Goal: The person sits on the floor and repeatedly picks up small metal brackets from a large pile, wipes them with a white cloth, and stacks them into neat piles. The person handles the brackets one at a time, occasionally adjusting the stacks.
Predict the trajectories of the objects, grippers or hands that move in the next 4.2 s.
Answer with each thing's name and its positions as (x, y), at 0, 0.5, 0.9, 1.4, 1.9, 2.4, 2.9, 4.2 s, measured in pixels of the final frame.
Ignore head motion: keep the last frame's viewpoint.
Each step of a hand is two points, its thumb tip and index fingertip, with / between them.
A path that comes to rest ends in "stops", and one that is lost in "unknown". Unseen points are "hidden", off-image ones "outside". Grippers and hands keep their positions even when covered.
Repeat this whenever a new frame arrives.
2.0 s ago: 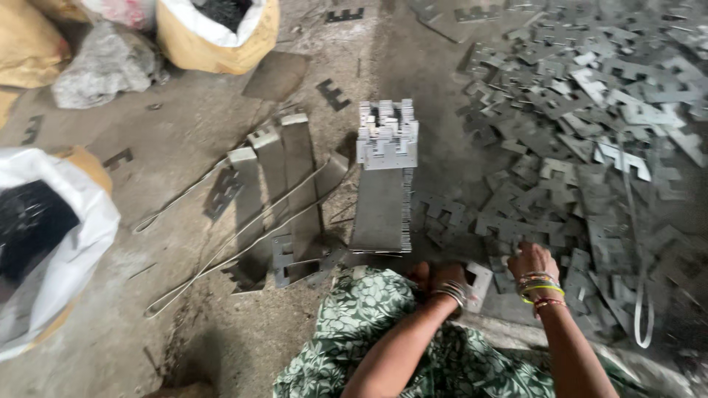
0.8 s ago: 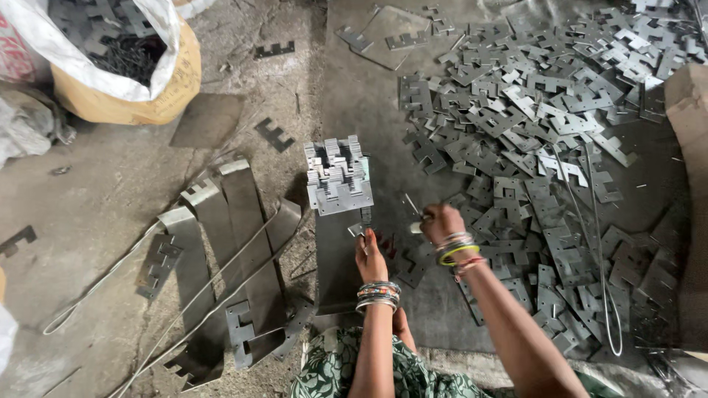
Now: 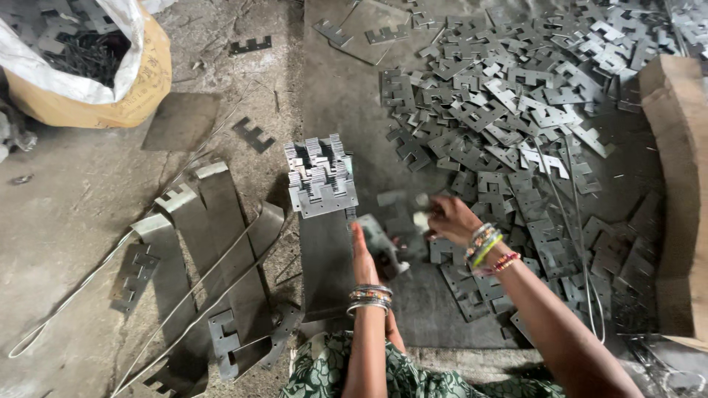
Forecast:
bunch of E-shaped metal plates: (379, 248) (401, 256) (415, 259) (413, 266) (424, 274) (438, 277) (431, 277) (425, 259)
left hand: (357, 230)/(356, 230) (397, 238)/(393, 228) (404, 232)/(424, 237) (387, 233)/(408, 237) (405, 244)/(431, 251) (413, 240)/(453, 261) (408, 243)/(440, 259) (393, 234)/(429, 240)
right hand: (426, 221)/(423, 202) (468, 265)/(459, 247) (445, 224)/(426, 215) (457, 258)/(460, 233) (449, 297)/(462, 280) (479, 267)/(492, 257) (491, 273)/(493, 259) (474, 236)/(455, 215)

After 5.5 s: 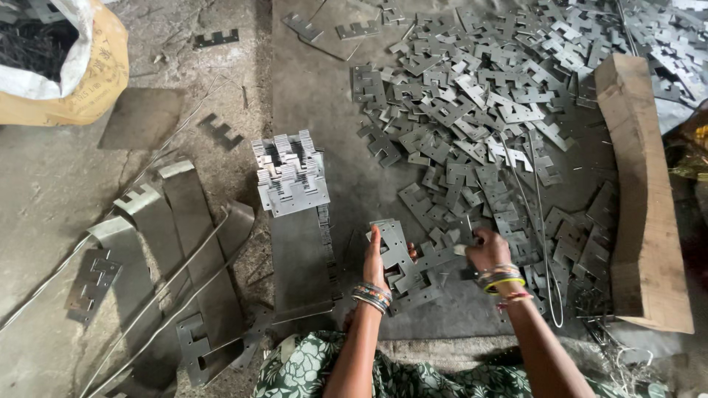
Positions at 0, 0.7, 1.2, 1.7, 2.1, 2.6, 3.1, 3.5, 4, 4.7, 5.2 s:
bunch of E-shaped metal plates: (394, 254) (388, 250) (391, 254) (383, 247) (391, 253) (384, 251) (396, 257) (402, 261) (410, 262) (407, 253) (402, 259)
left hand: (371, 230)/(399, 236) (364, 225)/(376, 220) (357, 229)/(398, 234) (357, 223)/(383, 230) (364, 225)/(399, 236) (353, 226)/(392, 230) (359, 228)/(407, 237) (374, 234)/(409, 242) (389, 232)/(418, 243) (386, 227)/(415, 238) (383, 233)/(412, 243)
right hand: (458, 245)/(468, 229) (449, 237)/(444, 219) (425, 298)/(416, 281) (452, 254)/(442, 238) (438, 253)/(432, 228) (437, 255)/(436, 246) (476, 261)/(495, 248) (480, 260)/(495, 244) (498, 243)/(516, 224) (469, 189)/(497, 180) (458, 242)/(459, 214)

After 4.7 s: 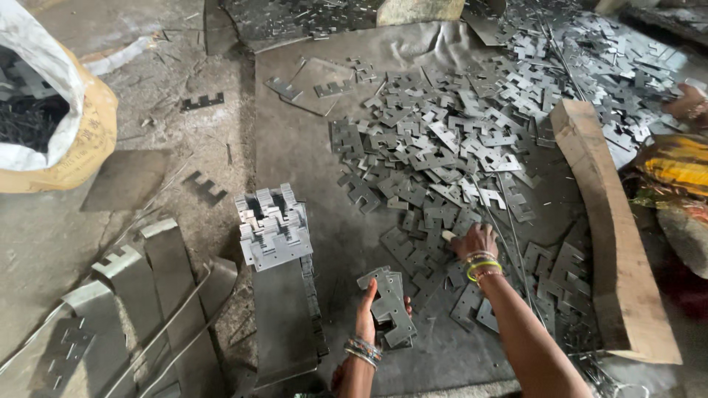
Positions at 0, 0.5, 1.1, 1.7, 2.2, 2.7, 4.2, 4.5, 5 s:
left hand: (368, 281)/(397, 289) (365, 288)/(395, 295) (361, 282)/(387, 283) (367, 282)/(383, 280) (369, 283)/(387, 281) (365, 284)/(382, 282) (359, 282)/(382, 278) (362, 276)/(373, 270) (356, 279)/(376, 274)
right hand: (447, 236)/(473, 225) (442, 290)/(440, 262) (436, 269)/(433, 245) (425, 259)/(413, 237) (431, 254)/(427, 241) (441, 250)/(453, 249) (420, 282)/(411, 263) (434, 275)/(411, 264) (412, 257)/(419, 246)

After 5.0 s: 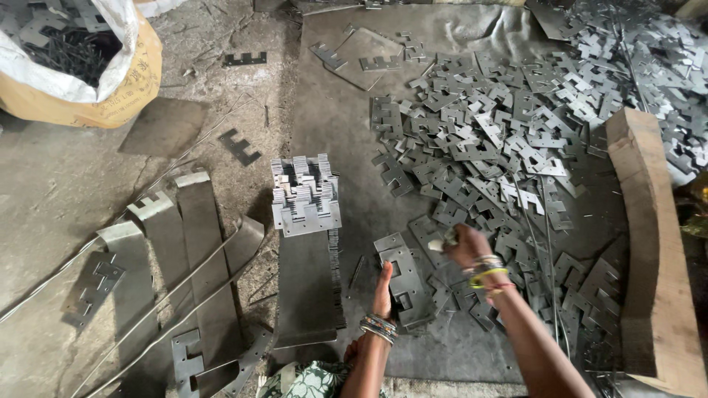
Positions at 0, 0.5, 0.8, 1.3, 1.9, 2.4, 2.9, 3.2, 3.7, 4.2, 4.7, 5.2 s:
bunch of E-shaped metal plates: (405, 282) (404, 282) (404, 292) (408, 290) (405, 300) (452, 334) (429, 339) (424, 305) (436, 303) (435, 309) (434, 306) (427, 314)
left hand: (385, 259)/(404, 258) (388, 258)/(396, 254) (384, 265)/(397, 257) (398, 269)/(398, 261) (399, 272)/(408, 268) (435, 359)/(434, 327) (442, 319)/(418, 306) (390, 256)/(404, 277) (399, 254)/(428, 270) (416, 268)/(399, 250) (421, 286)/(413, 254) (403, 263)/(411, 269)
right hand: (441, 247)/(449, 237) (430, 247)/(436, 235) (450, 258)/(449, 241) (423, 299)/(433, 279) (446, 294)/(443, 289) (451, 353)/(467, 300) (444, 356)/(451, 324) (441, 328)/(453, 298) (438, 324)/(473, 279) (425, 336)/(461, 279) (426, 331)/(460, 277) (436, 336)/(439, 294)

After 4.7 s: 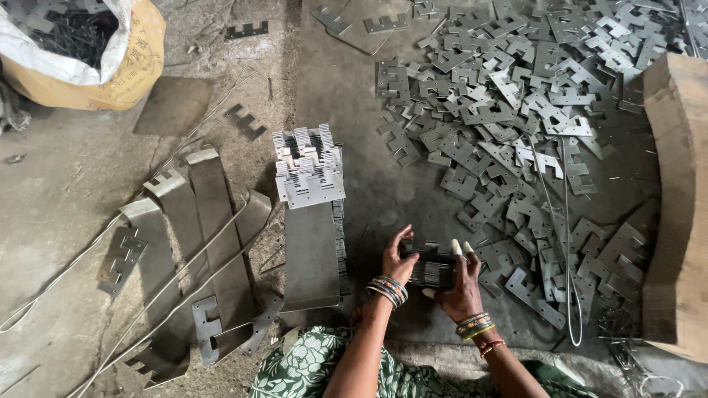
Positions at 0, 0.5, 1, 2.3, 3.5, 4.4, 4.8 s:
bunch of E-shaped metal plates: (433, 270) (426, 278) (425, 244) hidden hidden hidden hidden
left hand: (420, 251)/(412, 220) (402, 228)/(412, 235) (414, 216)/(403, 208) (382, 259)/(377, 251) outside outside/(361, 396) outside/(400, 373)
right hand: (425, 293)/(458, 242) (435, 298)/(438, 259) (420, 250)/(431, 240) (559, 383)/(576, 353) unknown

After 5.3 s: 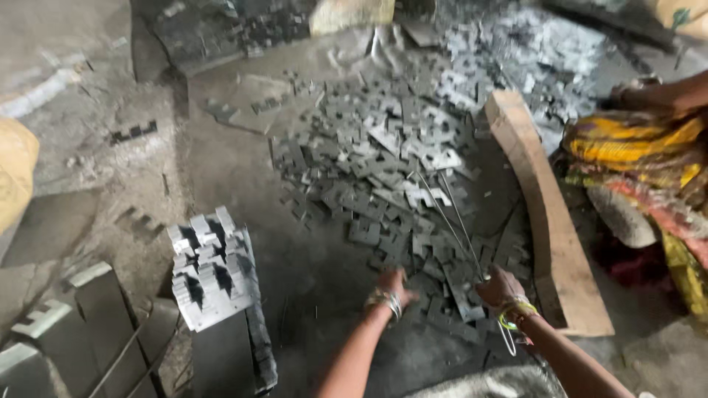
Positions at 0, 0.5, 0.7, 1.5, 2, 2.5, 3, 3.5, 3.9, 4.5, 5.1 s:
long U-shaped wire tongs: (470, 254) (462, 201) (441, 195) (524, 262) (522, 294) (484, 321) (513, 323) (594, 394) (530, 343) (559, 330) (463, 179)
left hand: (421, 296)/(406, 276) (387, 291)/(387, 291) (370, 290)/(359, 273) (375, 292)/(364, 295) (408, 333)/(398, 330) outside outside outside/(454, 393) outside/(459, 390) (437, 375)/(433, 363) (433, 374)/(430, 364)
right hand: (471, 281)/(485, 266) (458, 214)/(467, 210) (426, 204)/(430, 204) (535, 312)/(535, 283) (516, 329)/(518, 315) (488, 359)/(487, 337) (518, 384)/(526, 355) outside outside/(554, 380) (573, 367)/(566, 339) (477, 210)/(475, 183)

